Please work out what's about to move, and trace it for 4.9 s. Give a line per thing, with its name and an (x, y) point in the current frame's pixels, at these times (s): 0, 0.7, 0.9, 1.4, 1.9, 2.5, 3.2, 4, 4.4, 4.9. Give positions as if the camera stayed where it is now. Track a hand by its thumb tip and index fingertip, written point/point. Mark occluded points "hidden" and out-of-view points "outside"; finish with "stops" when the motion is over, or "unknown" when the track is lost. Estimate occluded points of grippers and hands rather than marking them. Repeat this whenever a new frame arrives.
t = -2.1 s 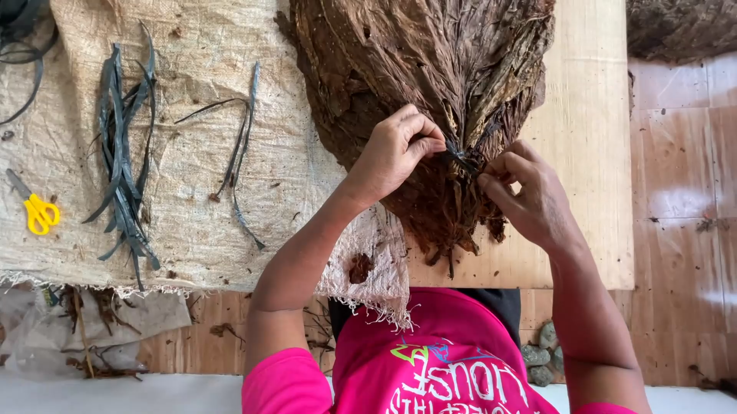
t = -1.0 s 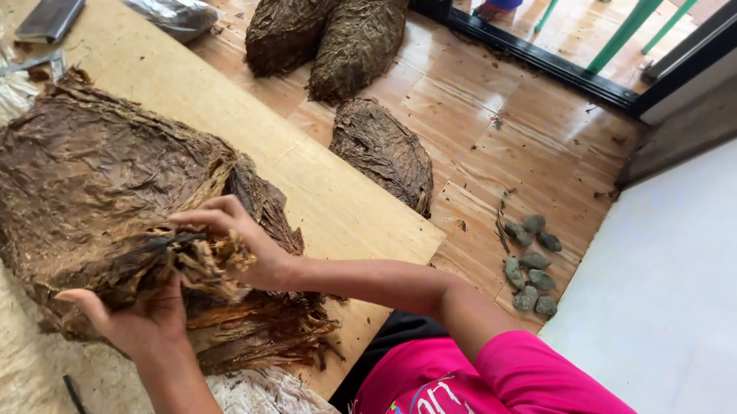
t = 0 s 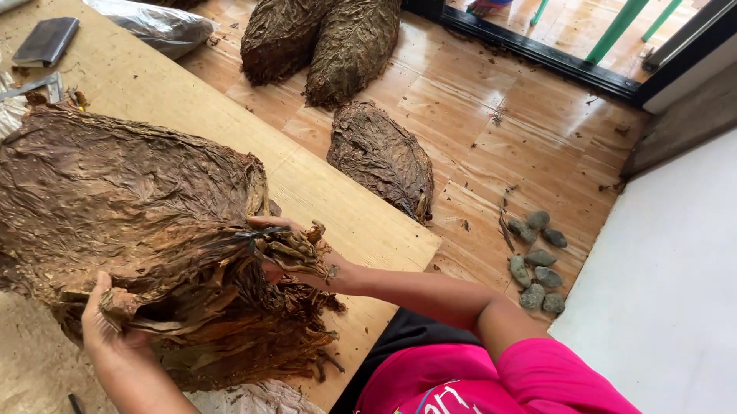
tied bundle of dried tobacco leaves: (132, 213) (168, 151) (296, 119) (521, 105) (432, 123) (258, 214) (258, 178) (237, 229) (228, 222) (226, 219)
left hand: (106, 269)/(127, 272) (56, 154)/(58, 159) (207, 100)/(199, 107) (401, 88)/(387, 94) (267, 139)/(270, 135) (173, 217)/(186, 215) unknown
right hand: (264, 265)/(250, 219) (273, 176)/(266, 121) (425, 152)/(439, 87) (665, 123)/(704, 106) (555, 173)/(534, 168) (404, 325)/(390, 288) (366, 278)/(357, 262) (314, 225)/(308, 219) (328, 168)/(338, 168) (332, 167)/(339, 164)

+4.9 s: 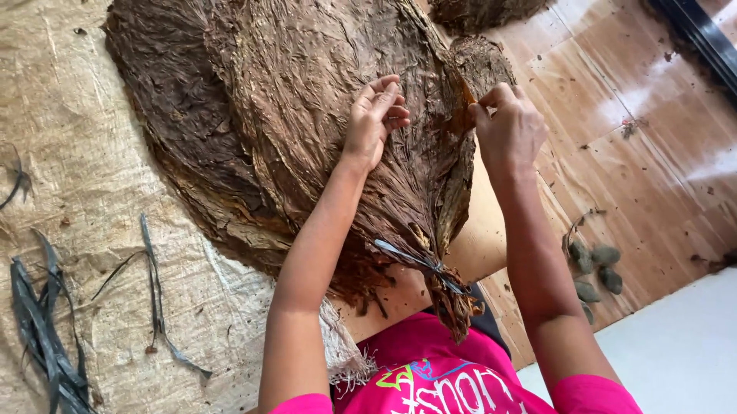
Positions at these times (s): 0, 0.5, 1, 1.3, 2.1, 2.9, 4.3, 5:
tied bundle of dried tobacco leaves: (351, 115) (356, 108) (345, 104) (339, 100) (350, 106) (348, 101) (351, 110) (349, 109)
left hand: (392, 90)/(396, 81) (382, 102)/(368, 78) (376, 98)/(362, 78) (368, 88)/(366, 81) (347, 99)/(340, 86) (362, 88)/(348, 75) (350, 100)/(352, 95) (346, 97)/(346, 90)
right hand: (473, 106)/(484, 107) (478, 98)/(480, 97) (460, 102)/(476, 104) (423, 99)/(423, 72) (454, 104)/(469, 105) (440, 95)/(450, 71) (465, 86)/(463, 81) (463, 96)/(464, 91)

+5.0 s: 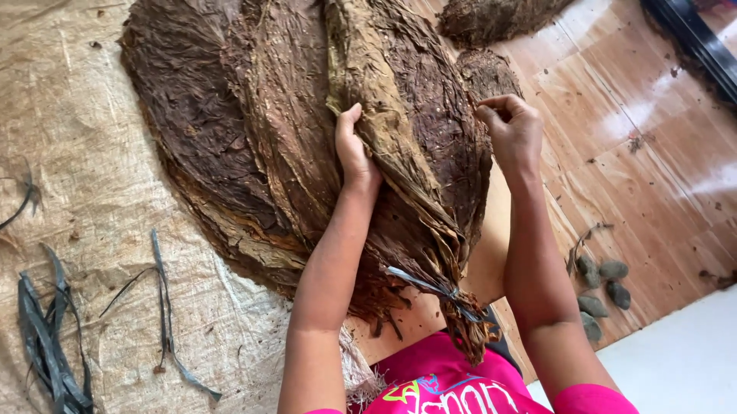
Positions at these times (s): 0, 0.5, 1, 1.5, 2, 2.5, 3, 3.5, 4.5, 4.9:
tied bundle of dried tobacco leaves: (363, 121) (362, 127) (362, 123) (362, 124) (361, 125) (362, 125) (362, 126) (357, 130) (337, 112) (355, 102)
left hand: (358, 109)/(358, 101) (353, 113)/(350, 105) (363, 108)/(359, 97) (363, 101)/(361, 91) (359, 113)/(358, 105) (375, 113)/(365, 102) (379, 112)/(367, 102) (387, 96)/(369, 89) (393, 94)/(376, 85) (358, 80)/(365, 73)
right hand: (476, 109)/(477, 105) (482, 124)/(489, 126) (491, 117)/(480, 103) (457, 111)/(455, 106) (483, 112)/(496, 116) (482, 115)/(484, 96) (475, 122)/(483, 123) (399, 147)/(397, 144) (386, 163)/(380, 142) (472, 216)/(455, 199)

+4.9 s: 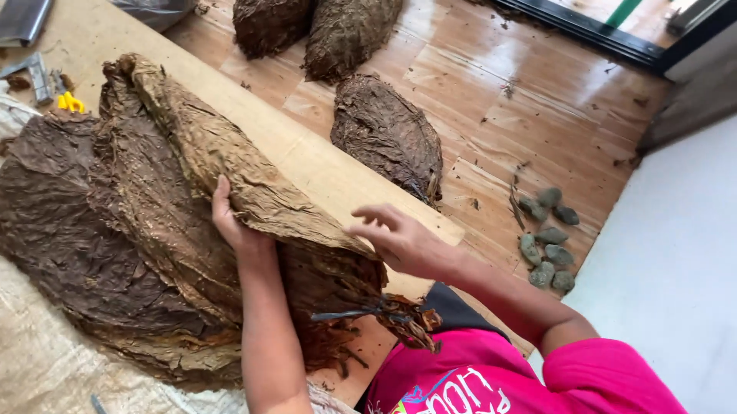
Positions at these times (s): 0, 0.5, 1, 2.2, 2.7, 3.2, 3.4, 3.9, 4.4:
tied bundle of dried tobacco leaves: (230, 190) (240, 189) (366, 142) hidden hidden (376, 102) (386, 141) (391, 151) (385, 142)
left hand: (220, 173)/(228, 162) (209, 126)/(208, 140) (369, 34)/(316, 7) (334, 138)/(294, 117) (334, 141)/(297, 117) (335, 147)/(299, 121) (337, 149)/(300, 120) stops
right hand: (370, 236)/(343, 231) (375, 285)/(359, 309) (414, 279)/(388, 278) unknown

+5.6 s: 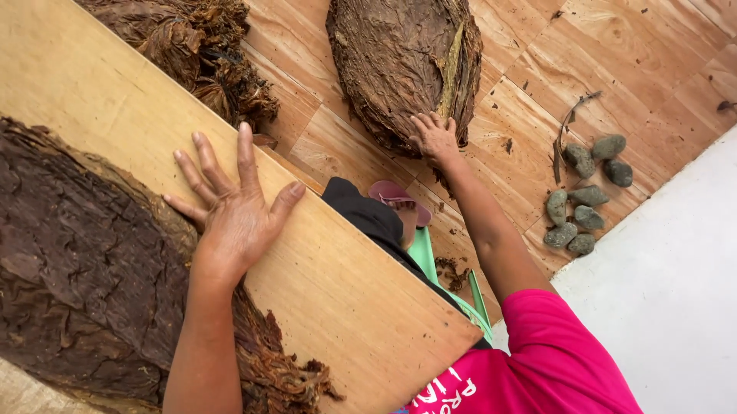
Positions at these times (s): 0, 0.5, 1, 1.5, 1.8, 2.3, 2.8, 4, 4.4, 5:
left hand: (304, 187)/(241, 125) (305, 180)/(247, 120) (303, 186)/(247, 129) (303, 188)/(247, 131) (307, 189)/(250, 130) (311, 219)/(247, 157) (310, 226)/(258, 178) (103, 362)/(54, 330) (116, 355)/(62, 333) (119, 352)/(70, 334)
right hand: (409, 134)/(413, 115) (451, 117)/(462, 97) (445, 94)/(455, 78) (463, 94)/(478, 73) (456, 96)/(489, 75) (466, 191)/(473, 185) (468, 211)/(469, 202) (118, 288)/(107, 222) (119, 298)/(116, 226) (146, 274)/(125, 228)

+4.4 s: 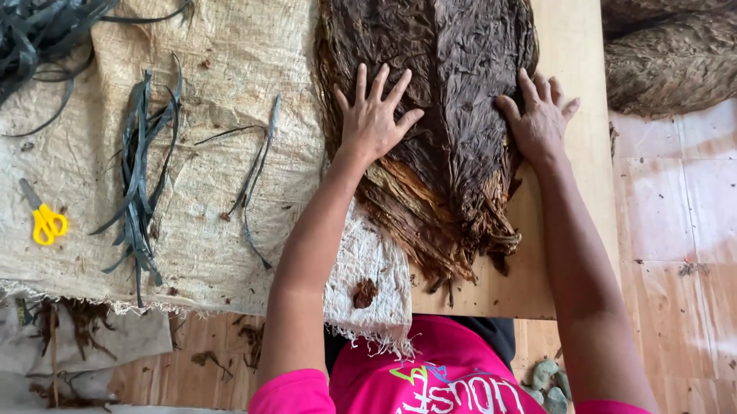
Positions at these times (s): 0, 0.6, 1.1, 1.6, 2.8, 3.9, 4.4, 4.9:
untied bunch of dark tobacco leaves: (438, 80) (438, 80) (442, 127) (447, 124) (449, 128) (451, 114) (457, 131) (464, 132)
left hand: (423, 111)/(409, 69) (421, 113)/(407, 75) (458, 211)/(461, 203) (466, 185)/(477, 177) (481, 195)/(481, 170) (477, 168)/(499, 148) (480, 166)/(501, 152) (454, 146)/(489, 131)
right hand: (499, 94)/(520, 71) (511, 102)/(528, 76) (520, 149)/(530, 124) (532, 154)/(539, 138) (499, 207)/(512, 209) (501, 206)/(513, 211) (496, 227)/(531, 195) (493, 239)/(502, 234)

